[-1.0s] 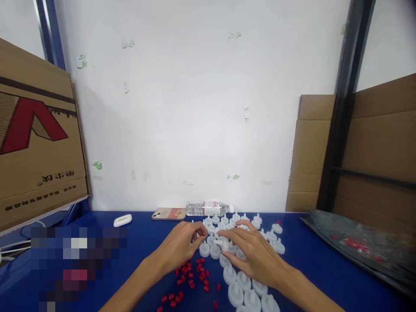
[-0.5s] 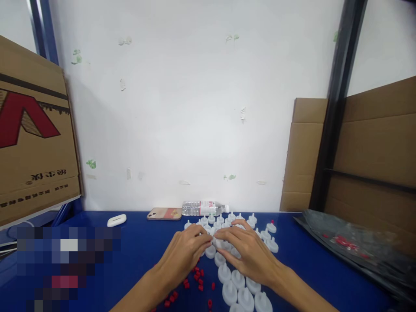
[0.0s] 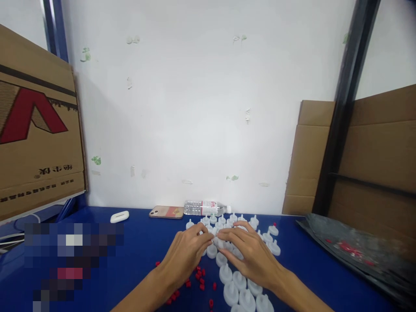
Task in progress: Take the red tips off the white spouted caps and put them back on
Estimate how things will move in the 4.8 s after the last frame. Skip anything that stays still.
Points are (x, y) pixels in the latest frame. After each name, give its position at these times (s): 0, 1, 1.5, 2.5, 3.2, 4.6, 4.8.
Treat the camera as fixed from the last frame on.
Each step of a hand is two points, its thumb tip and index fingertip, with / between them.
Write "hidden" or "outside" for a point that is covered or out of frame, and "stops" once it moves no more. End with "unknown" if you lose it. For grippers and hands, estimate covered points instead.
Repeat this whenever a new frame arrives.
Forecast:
white spouted cap: (220, 242) (222, 240) (267, 207) (262, 227) stops
small red tip: (214, 238) (217, 238) (259, 205) hidden (263, 221) stops
left hand: (209, 241)/(215, 241) (215, 241)/(217, 247) (204, 237)/(198, 251) (200, 236)/(200, 234) (215, 235)/(218, 238) (212, 228)/(218, 230) (213, 228)/(218, 231)
right hand: (224, 249)/(217, 239) (226, 245)/(217, 237) (262, 206)/(261, 206) (258, 212)/(257, 218) (223, 251)/(218, 231) (223, 253)/(216, 239) (223, 252)/(216, 237)

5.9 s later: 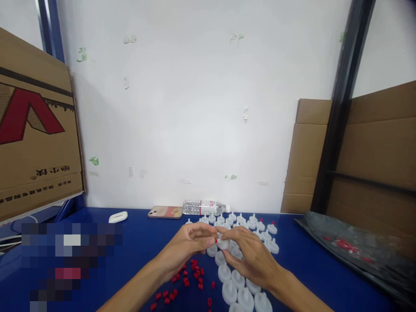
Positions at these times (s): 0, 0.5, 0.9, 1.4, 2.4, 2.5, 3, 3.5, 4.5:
white spouted cap: (223, 243) (219, 252) (219, 247) (270, 216) (281, 242) stops
white spouted cap: hidden hidden hidden hidden hidden (266, 234) (253, 213) (220, 238) (213, 248)
small red tip: (216, 240) (238, 228) (250, 221) (261, 215) hidden hidden hidden (283, 234) (283, 234)
small red tip: hidden hidden hidden hidden (195, 261) (194, 260) (206, 239) (217, 242) hidden
left hand: (217, 240)/(217, 233) (226, 251)/(232, 248) (226, 248)/(227, 245) (192, 239)/(194, 244) (191, 257)/(196, 262) (192, 256)/(197, 261) (204, 241)/(207, 243) (216, 247)/(223, 247) (230, 265)/(230, 247)
right hand: (227, 248)/(219, 238) (222, 256)/(212, 239) (220, 256)/(213, 245) (259, 215)/(264, 218) (267, 232)/(268, 235) (267, 229)/(268, 232) (252, 216)/(248, 216) (224, 242)/(219, 241) (224, 250)/(215, 252)

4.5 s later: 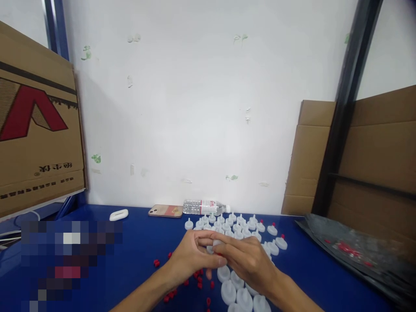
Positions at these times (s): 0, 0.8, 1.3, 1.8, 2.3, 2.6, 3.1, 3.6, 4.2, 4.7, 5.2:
white spouted cap: (214, 248) (268, 218) (269, 231) (266, 235) (266, 235) (266, 235) (266, 235) (266, 235) (266, 235) (266, 235) hidden
white spouted cap: hidden hidden hidden (272, 244) (258, 213) (237, 225) (223, 241) (221, 242) (222, 245) (221, 248) (237, 226)
small red tip: hidden (260, 218) (263, 223) (267, 228) (267, 228) (267, 228) (267, 228) (267, 228) (267, 228) (267, 228) hidden
small red tip: hidden hidden (197, 267) (196, 260) (207, 241) (213, 240) (215, 239) (215, 242) (214, 246) (222, 236) (229, 227)
left hand: (230, 265)/(230, 247) (197, 260)/(193, 264) (196, 264)/(195, 270) (194, 261)/(196, 262) (203, 245)/(208, 248) (206, 245)/(215, 247) (210, 241)/(217, 238) (211, 242)/(215, 240) (212, 243)/(208, 261) (217, 244)/(209, 266) (203, 254)/(202, 260)
right hand: (225, 250)/(215, 252) (260, 217)/(260, 219) (269, 228)/(267, 227) (277, 254)/(270, 243) (258, 216)/(260, 214) (239, 230)/(234, 220) (222, 251)/(219, 240) (220, 249)/(217, 239) (222, 254)/(229, 257) (224, 259)/(227, 261) (238, 230)/(231, 228)

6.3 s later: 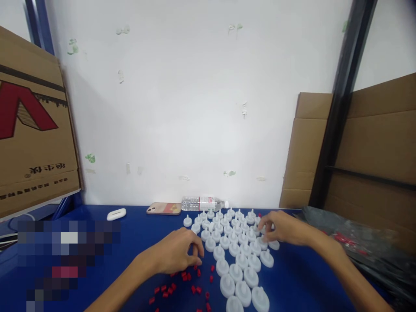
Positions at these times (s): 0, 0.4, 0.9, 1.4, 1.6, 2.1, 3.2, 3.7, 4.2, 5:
white spouted cap: (262, 243) (263, 242) (251, 220) (245, 224) (244, 229) (249, 220) (218, 240) (241, 225) (258, 215) (267, 242)
small red tip: (212, 268) (214, 271) (214, 270) (211, 247) (210, 246) (210, 242) (211, 240) (232, 224) (250, 213) hidden
left hand: (202, 263)/(205, 261) (216, 269)/(218, 266) (217, 272)/(219, 273) (209, 249)/(210, 249) (208, 249)/(211, 248) (208, 246)/(210, 246) (210, 237)/(206, 254) (210, 245)/(201, 256) (199, 264)/(190, 273) (203, 253)/(198, 262)
right hand: (265, 237)/(261, 232) (268, 248)/(261, 239) (252, 224)/(253, 217) (247, 227)/(241, 222) (250, 232)/(241, 225) (249, 226)/(246, 218) (219, 249)/(215, 234) (237, 224)/(233, 222) (252, 214)/(254, 216) (269, 236)/(267, 239)

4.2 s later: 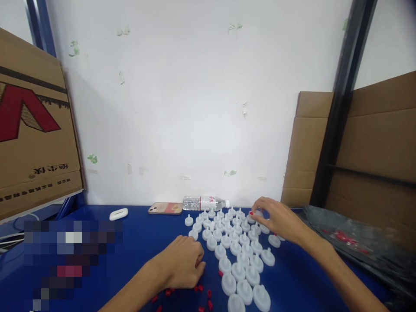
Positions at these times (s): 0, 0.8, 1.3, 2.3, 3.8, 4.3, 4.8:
white spouted cap: (259, 215) (268, 242) stops
white spouted cap: hidden hidden (258, 227) (223, 229) (220, 233) (220, 240) (216, 241)
small red tip: (251, 213) hidden hidden hidden (268, 235) stops
small red tip: hidden (206, 252) (209, 239) (213, 229) (220, 241) (233, 230) (243, 221)
left hand: (201, 265)/(192, 274) (204, 254)/(200, 263) (206, 246)/(210, 252) (206, 237)/(220, 230) (220, 241)/(226, 247) (225, 252)/(226, 229) (225, 248)/(229, 249)
right hand: (253, 215)/(255, 216) (270, 237)/(268, 239) (257, 227)/(255, 231) (230, 238)/(216, 219) (228, 240)/(213, 228) (230, 248)/(215, 248) (226, 246)/(215, 240)

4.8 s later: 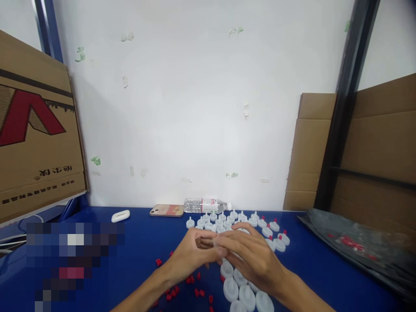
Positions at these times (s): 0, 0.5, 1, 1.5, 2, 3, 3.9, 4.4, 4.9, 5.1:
white spouted cap: (218, 243) (256, 222) (258, 230) (256, 240) hidden hidden hidden hidden hidden hidden
white spouted cap: hidden hidden hidden (262, 232) (249, 223) (226, 239) (216, 243) (224, 234) (255, 231) (255, 233)
small red tip: (245, 222) (253, 216) hidden hidden hidden hidden hidden hidden hidden hidden
small red tip: hidden hidden (200, 272) (203, 273) (204, 275) (219, 240) (225, 239) (229, 239) (249, 220) hidden
left hand: (227, 250)/(230, 251) (206, 241)/(208, 246) (204, 280)/(204, 275) (206, 281)/(204, 277) (208, 281)/(206, 276) (219, 242)/(220, 242) (229, 260)/(230, 240) (227, 247)/(226, 232) (196, 224)/(201, 226) (196, 223)/(200, 225)
right hand: (228, 248)/(216, 241) (254, 213)/(252, 217) (255, 223)/(255, 227) (254, 235)/(256, 237) (249, 220)/(248, 222) (226, 241)/(220, 239) (229, 250)/(216, 246) (235, 240)/(226, 235) (249, 220)/(255, 228) (251, 225)/(256, 231)

